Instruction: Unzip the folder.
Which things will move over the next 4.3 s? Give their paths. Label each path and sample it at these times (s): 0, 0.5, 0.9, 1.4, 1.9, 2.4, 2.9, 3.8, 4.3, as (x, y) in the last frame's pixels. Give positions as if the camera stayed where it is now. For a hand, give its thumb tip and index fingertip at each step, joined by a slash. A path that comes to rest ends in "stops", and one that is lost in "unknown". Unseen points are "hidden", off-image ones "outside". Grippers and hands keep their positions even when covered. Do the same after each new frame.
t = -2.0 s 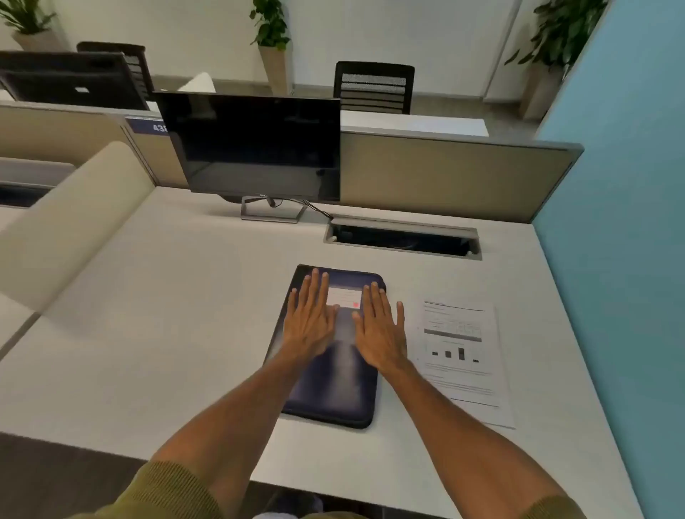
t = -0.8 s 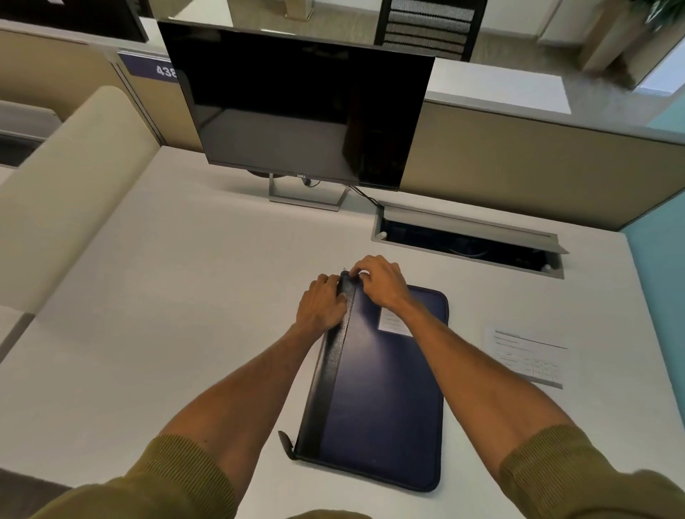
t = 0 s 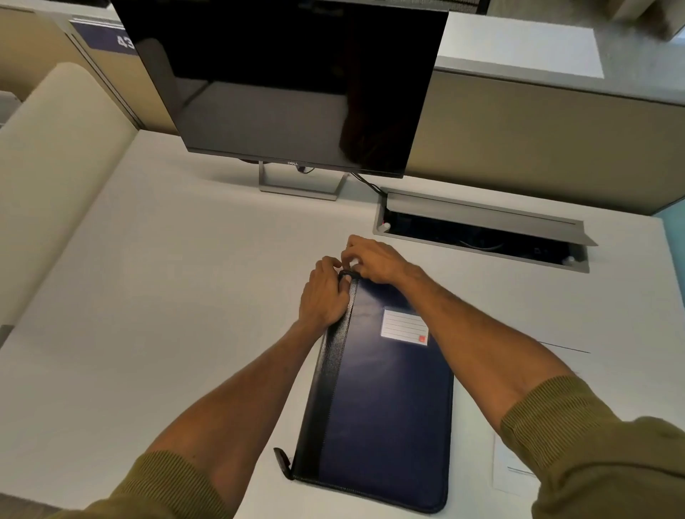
left hand: (345, 276)/(338, 267) (340, 276)/(340, 272) (339, 277)/(338, 272) (338, 277)/(336, 272) (437, 301)/(437, 284) (441, 300)/(437, 287) (445, 299)/(439, 286) (449, 409)/(461, 385) (450, 409)/(463, 388)
right hand: (353, 268)/(348, 268) (367, 269)/(364, 274) (415, 278)/(408, 279) (469, 298)/(463, 291) (469, 301)/(466, 295) (468, 299)/(463, 298) (472, 352)/(465, 350) (461, 412)/(460, 405) (459, 496)/(458, 496)

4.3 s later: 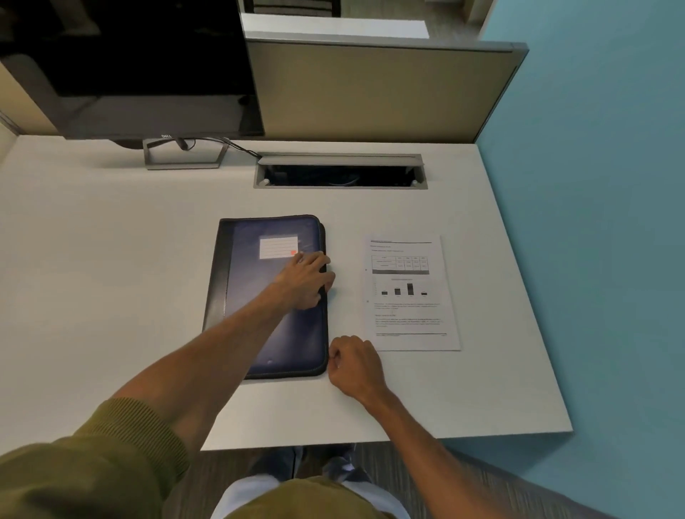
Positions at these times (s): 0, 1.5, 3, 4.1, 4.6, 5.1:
navy blue zip folder: (267, 294) (264, 294) (263, 299) (266, 295) (273, 292) (280, 297)
left hand: (318, 294)/(329, 278) (306, 383)/(293, 382) (213, 396)/(207, 390) (180, 382)/(176, 374) (238, 334)/(227, 318) (244, 321)/(235, 304)
right hand: (334, 357)/(336, 359) (314, 358)/(320, 365) (228, 382)/(216, 363) (267, 349)/(269, 341) (322, 335)/(334, 316) (331, 317)/(335, 324)

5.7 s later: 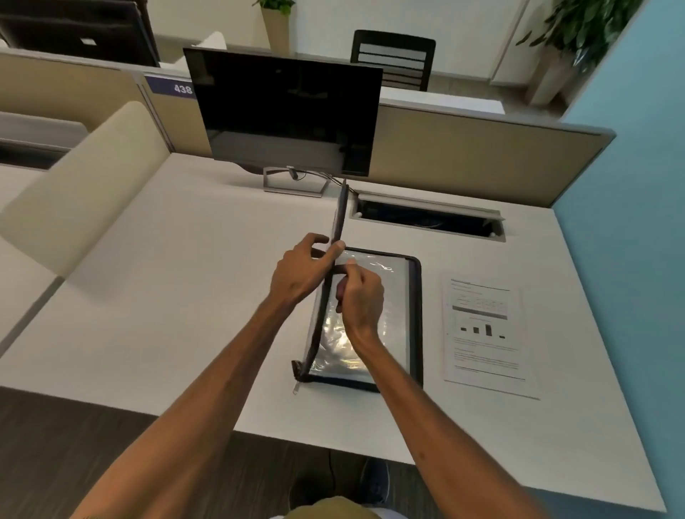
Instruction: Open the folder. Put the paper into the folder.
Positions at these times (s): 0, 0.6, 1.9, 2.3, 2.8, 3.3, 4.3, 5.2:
navy blue zip folder: (353, 310) (315, 309) stops
printed paper with bar chart: (485, 331) (485, 331) (485, 331) (485, 331) (486, 334) (488, 315) (501, 271) (443, 261)
left hand: (341, 240)/(327, 241) (228, 281)/(214, 251) (405, 319)/(401, 296) (466, 326)/(453, 305) (458, 318)/(444, 306) (466, 292)/(454, 291) (479, 272)/(475, 264) (414, 332)/(387, 291)
right hand: (354, 262)/(334, 278) (273, 334)/(279, 300) (427, 318)/(433, 296) (511, 330)/(523, 315) (529, 330)/(531, 333) (533, 313)/(531, 314) (537, 281)/(532, 275) (474, 273)/(468, 272)

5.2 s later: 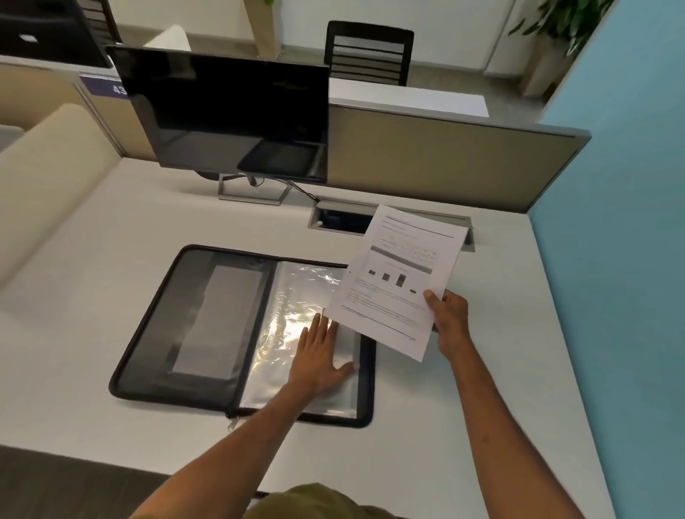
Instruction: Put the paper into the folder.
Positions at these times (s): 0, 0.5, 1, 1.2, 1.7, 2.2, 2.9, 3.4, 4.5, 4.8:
printed paper with bar chart: (397, 278) (387, 272) (354, 271) (343, 270) (334, 270) (376, 261) (410, 243) (404, 212) (330, 196) (341, 197)
left hand: (360, 360)/(334, 313) (312, 318)/(313, 319) (205, 314)/(204, 318) (177, 325)/(178, 323) (186, 305)/(177, 291) (295, 284)/(299, 258) (317, 290)/(321, 259) (314, 278)/(318, 269) (317, 271)/(323, 264) (320, 266)/(322, 265)
right hand: (427, 294)/(423, 291) (413, 289)/(411, 285) (378, 287)/(376, 281) (369, 284)/(365, 278) (360, 279)/(358, 275) (403, 273)/(400, 271) (432, 262)/(429, 258) (420, 234)/(418, 228) (355, 214)/(353, 218) (364, 216)/(361, 219)

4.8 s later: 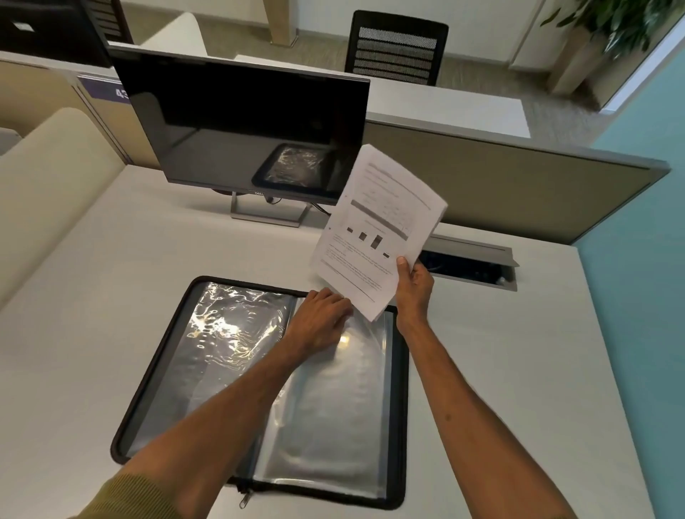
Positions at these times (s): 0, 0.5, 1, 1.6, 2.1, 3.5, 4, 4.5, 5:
printed paper with bar chart: (375, 235) (370, 228) (362, 246) (364, 255) (362, 254) (351, 271) (350, 296) (347, 302) (346, 316)
left hand: (347, 313)/(348, 309) (348, 314)/(354, 309) (350, 306)/(353, 302) (330, 300)/(332, 298) (331, 299)/(332, 298) (316, 296)/(315, 292) (329, 308)/(328, 299) (328, 301)/(326, 299) (329, 300)/(327, 297)
right hand: (401, 259)/(397, 260) (395, 254)/(391, 252) (391, 266)/(390, 267) (388, 268)/(387, 266) (389, 265)/(385, 263) (380, 275)/(377, 272) (376, 304)/(375, 295) (379, 277)/(376, 276) (378, 273)/(381, 259)

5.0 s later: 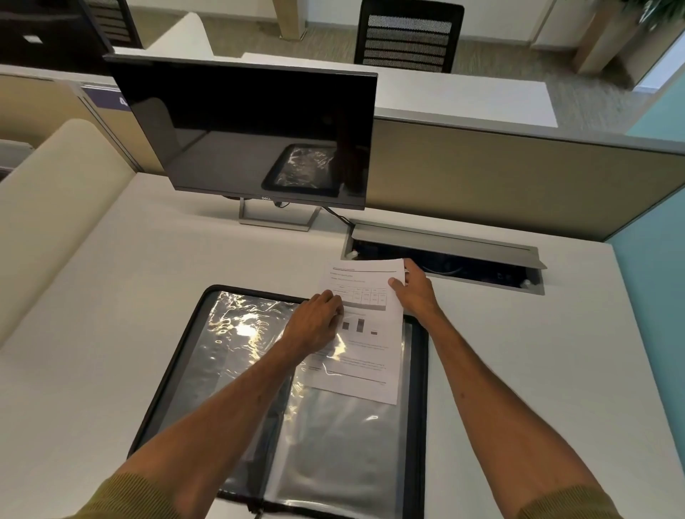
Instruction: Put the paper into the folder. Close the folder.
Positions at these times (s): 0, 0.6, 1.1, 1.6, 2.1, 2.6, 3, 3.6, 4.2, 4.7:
navy blue zip folder: (286, 400) (286, 400) (286, 400) (286, 400) (286, 400) (286, 400) (285, 397) (275, 407) (306, 458) (353, 433)
printed paper with bar chart: (358, 327) (350, 364) (345, 393) (341, 418) stops
left hand: (340, 310)/(338, 305) (339, 310)/(338, 306) (342, 310)/(340, 302) (342, 312)/(340, 304) (336, 320)/(340, 304) (271, 361)/(278, 339) (162, 405)/(147, 381) (161, 380)/(141, 377) (231, 387)/(230, 380) (351, 439)/(346, 399)
right hand: (392, 280)/(394, 265) (379, 295)/(370, 287) (370, 316)/(365, 313) (351, 322)/(367, 329) (369, 320)/(370, 316) (343, 357)/(337, 339) (271, 395)/(265, 377) (261, 417)/(258, 387) (257, 411)/(256, 389) (394, 423)/(393, 437)

